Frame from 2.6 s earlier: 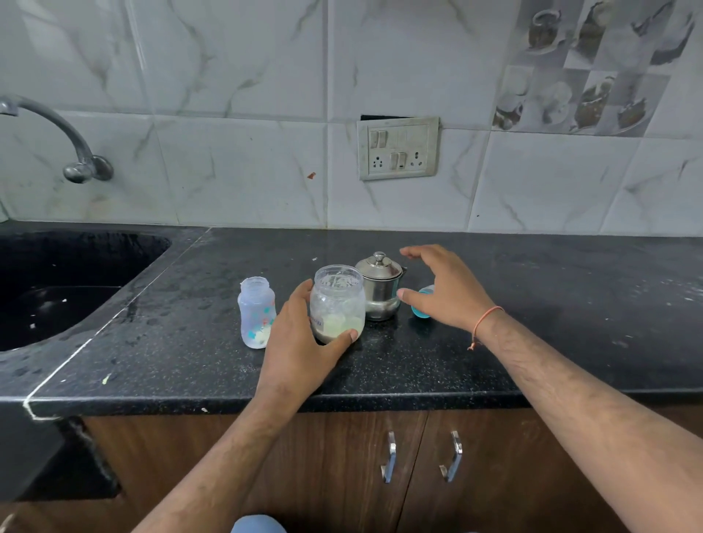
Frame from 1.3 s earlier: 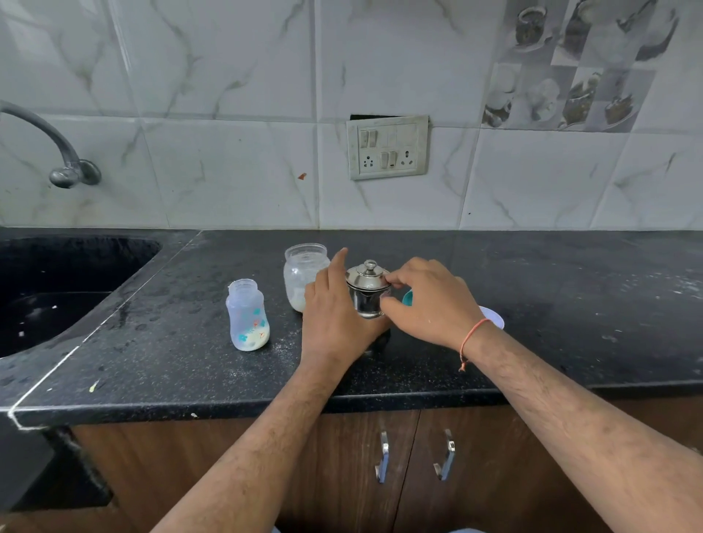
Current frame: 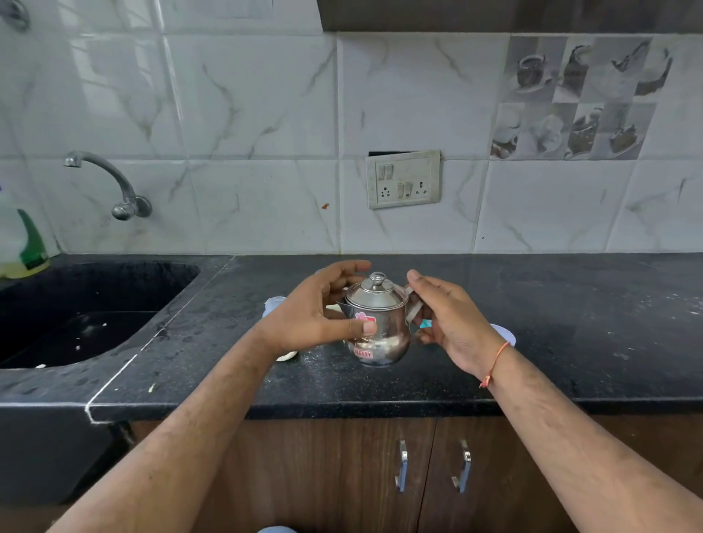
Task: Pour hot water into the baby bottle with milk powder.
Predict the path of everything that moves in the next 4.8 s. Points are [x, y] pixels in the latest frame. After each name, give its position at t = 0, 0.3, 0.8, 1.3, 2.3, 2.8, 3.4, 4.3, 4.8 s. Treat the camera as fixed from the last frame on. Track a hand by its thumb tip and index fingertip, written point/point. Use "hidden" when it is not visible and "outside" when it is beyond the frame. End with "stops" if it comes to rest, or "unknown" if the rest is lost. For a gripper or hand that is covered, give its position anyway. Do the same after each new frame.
small steel pot with lid: [377, 322] [366, 316] [394, 327] [410, 322] [388, 300] [387, 298] [383, 298] stops
plastic baby bottle: [276, 319] [276, 319] [277, 329] [330, 343] stops
left hand: [373, 326]/[364, 268] [352, 328]/[342, 256] [293, 343]/[269, 314] [343, 367]/[338, 339] stops
right hand: [408, 273]/[402, 297] [395, 267]/[410, 290] [419, 282]/[429, 302] [421, 276]/[428, 292] [380, 257]/[391, 275] [377, 256]/[387, 272] [371, 255]/[382, 271] stops

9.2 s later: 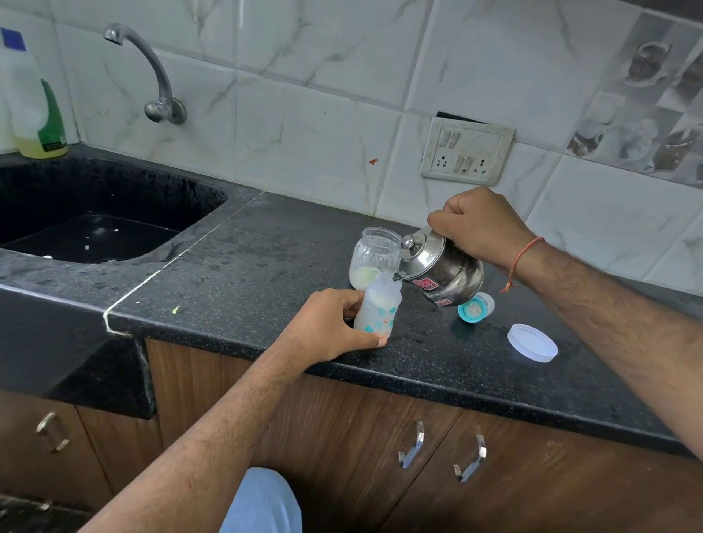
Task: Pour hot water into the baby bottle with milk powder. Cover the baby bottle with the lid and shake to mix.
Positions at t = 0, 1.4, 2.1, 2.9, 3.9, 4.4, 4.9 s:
small steel pot with lid: [442, 268] [446, 268] [450, 278] [449, 276] [461, 275] stops
teal bottle ring with nipple: [473, 310] [473, 310] [473, 310] hidden [478, 307] [491, 295] [404, 272]
right hand: [436, 218]/[458, 234] [436, 219]/[459, 235] [468, 252]/[470, 261] [467, 261]/[458, 274] [472, 325]/[465, 294] [478, 317]/[483, 285] [394, 292]/[390, 259]

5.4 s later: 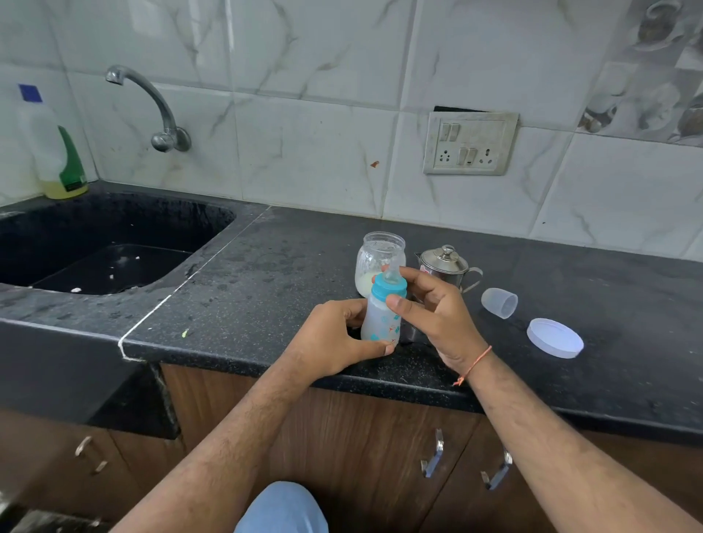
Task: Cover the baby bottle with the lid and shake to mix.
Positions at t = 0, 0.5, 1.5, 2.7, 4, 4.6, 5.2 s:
right hand: [390, 303]/[390, 275] [385, 307]/[400, 267] [384, 304]/[399, 266] [381, 304]/[397, 262] [386, 294]/[383, 279] [376, 293]/[373, 280] [371, 296]/[364, 283]

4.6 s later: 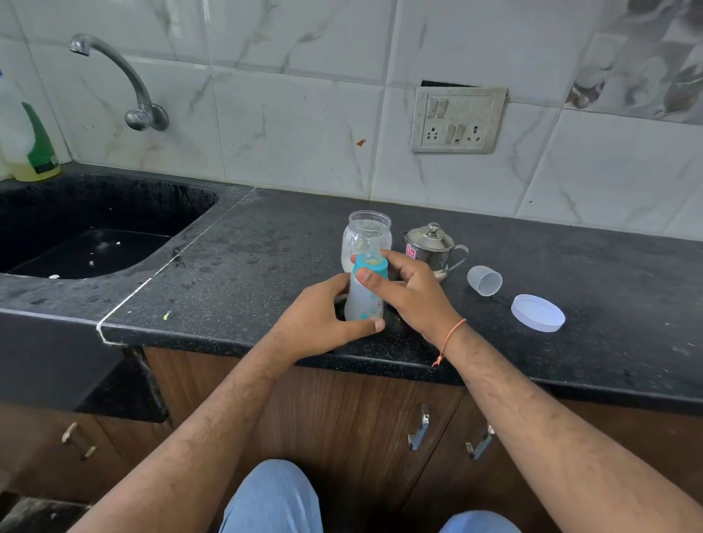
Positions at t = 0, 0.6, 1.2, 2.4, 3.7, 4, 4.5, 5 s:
plastic baby bottle: [365, 297] [358, 295] [359, 294] [364, 295] [366, 294] [365, 294] [367, 287] [395, 292]
teal bottle ring with nipple: [370, 265] [363, 264] [364, 262] [370, 267] [369, 268] [369, 268] [370, 267] [414, 260]
clear plastic bottle cap: [484, 280] [484, 280] [484, 280] [481, 279] [373, 248] [371, 247] [372, 250] [422, 243]
left hand: [382, 322]/[368, 288] [377, 312]/[361, 290] [375, 307]/[355, 293] [372, 308]/[362, 286] [371, 306]/[357, 292] [371, 306]/[357, 289] [368, 317]/[363, 264] [340, 299]/[353, 262]
right hand: [361, 271]/[358, 258] [356, 274]/[349, 262] [354, 270]/[352, 261] [479, 265]/[495, 255] [371, 267]/[372, 230] [368, 269]/[370, 229] [335, 298]/[372, 228] [399, 272]/[442, 222]

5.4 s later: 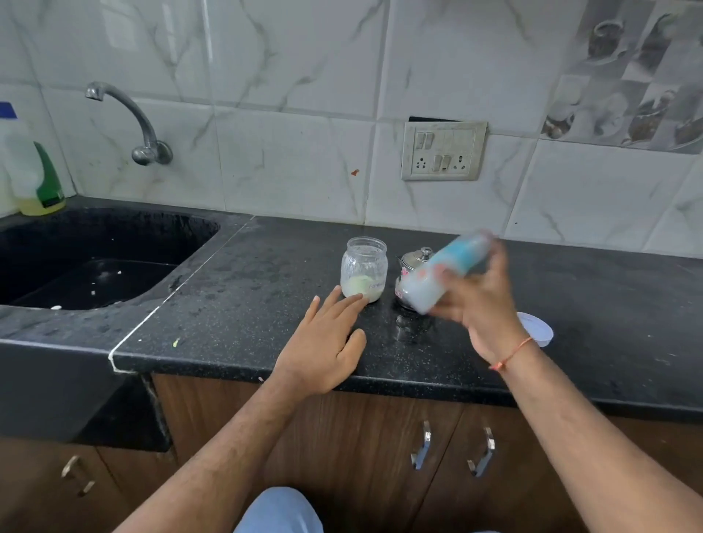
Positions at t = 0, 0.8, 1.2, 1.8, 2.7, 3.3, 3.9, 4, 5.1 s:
plastic baby bottle: [434, 280] [470, 266] [451, 278] [422, 312] [410, 318] [440, 281] [447, 270] [416, 309] [405, 294]
teal bottle ring with nipple: [459, 256] [505, 258] [483, 258] [437, 285] [425, 290] [471, 261] [482, 256] [436, 279] [433, 268]
clear plastic bottle cap: [475, 246] [523, 255] [500, 251] [447, 268] [433, 276] [487, 256] [498, 255] [447, 265] [446, 259]
left hand: [358, 328]/[364, 292] [359, 326]/[366, 293] [356, 326]/[366, 296] [354, 325]/[364, 299] [354, 326]/[365, 300] [354, 325]/[366, 299] [353, 325]/[366, 303] [353, 327]/[366, 303] [344, 323]/[366, 304]
right hand: [439, 266]/[477, 235] [458, 266]/[493, 248] [454, 272]/[487, 251] [433, 286]/[460, 250] [420, 290]/[445, 260] [447, 269]/[471, 253] [450, 266]/[472, 254] [431, 278]/[455, 255] [417, 274]/[441, 254]

